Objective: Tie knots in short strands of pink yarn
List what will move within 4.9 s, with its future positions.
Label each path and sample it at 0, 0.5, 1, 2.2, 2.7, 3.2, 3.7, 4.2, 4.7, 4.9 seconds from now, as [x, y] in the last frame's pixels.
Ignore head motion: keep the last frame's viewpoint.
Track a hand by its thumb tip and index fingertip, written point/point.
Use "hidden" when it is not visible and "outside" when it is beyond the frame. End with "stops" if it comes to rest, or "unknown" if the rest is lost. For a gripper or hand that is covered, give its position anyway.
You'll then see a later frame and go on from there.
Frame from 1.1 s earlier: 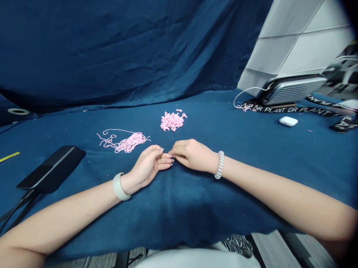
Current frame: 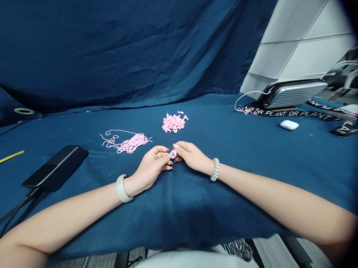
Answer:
short pink yarn strand: [173, 154] [169, 154] [172, 154] [170, 140] [163, 142] [179, 166] [160, 199] [158, 156] [145, 161] [152, 147]
left hand: [173, 156]/[168, 152] [170, 154]/[166, 151] [175, 157]/[175, 155] [156, 145]/[156, 150] [142, 139]/[144, 160] [159, 248]/[177, 242] [157, 154]/[159, 143] [138, 118]/[134, 112] [140, 121]/[138, 118] [142, 124]/[141, 123]
right hand: [172, 146]/[176, 155] [169, 154]/[173, 157] [171, 154]/[172, 145] [187, 132]/[185, 129] [192, 131]/[189, 128] [188, 131]/[187, 129] [161, 162]/[151, 171] [159, 163]/[165, 174] [154, 237]/[171, 242] [166, 159]/[164, 169]

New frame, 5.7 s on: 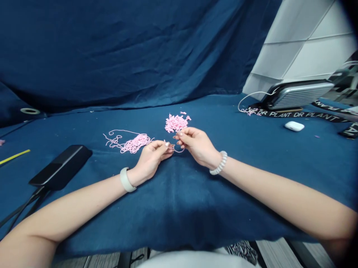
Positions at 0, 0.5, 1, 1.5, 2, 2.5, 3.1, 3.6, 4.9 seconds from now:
short pink yarn strand: [177, 150] [175, 154] [175, 154] [174, 156] [170, 153] [166, 153] [170, 159] [171, 162] hidden
left hand: [169, 144]/[169, 146] [173, 149]/[172, 148] [174, 150]/[174, 148] [176, 154]/[177, 151] [170, 147]/[166, 149] [163, 140]/[161, 144] [170, 147]/[167, 147] [177, 155]/[173, 143] unknown
right hand: [176, 133]/[179, 137] [173, 144]/[175, 148] [173, 145]/[174, 139] [170, 152]/[169, 143] [168, 149]/[172, 153] [164, 161]/[165, 168] [174, 153]/[175, 158] [170, 153]/[168, 155] unknown

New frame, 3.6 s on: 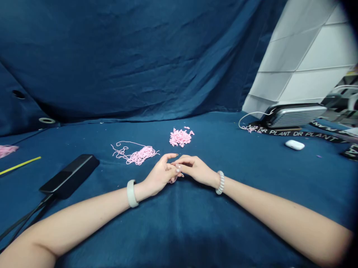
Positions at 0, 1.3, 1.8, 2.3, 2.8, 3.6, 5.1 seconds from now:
short pink yarn strand: [176, 176] hidden hidden [174, 179] [165, 164] [171, 167] [172, 171]

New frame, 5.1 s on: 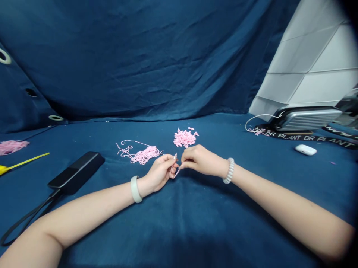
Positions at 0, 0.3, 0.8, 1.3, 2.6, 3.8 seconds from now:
short pink yarn strand: [177, 171] [179, 167] [179, 170] [180, 168] [176, 161] [176, 162]
left hand: [178, 158]/[175, 162] [181, 161]/[179, 167] [185, 165]/[182, 169] [186, 166]/[183, 172] [175, 158]/[175, 170] [178, 160]/[179, 160]
right hand: [180, 166]/[185, 168] [183, 163]/[184, 167] [183, 160]/[186, 165] [181, 165]/[176, 166] stops

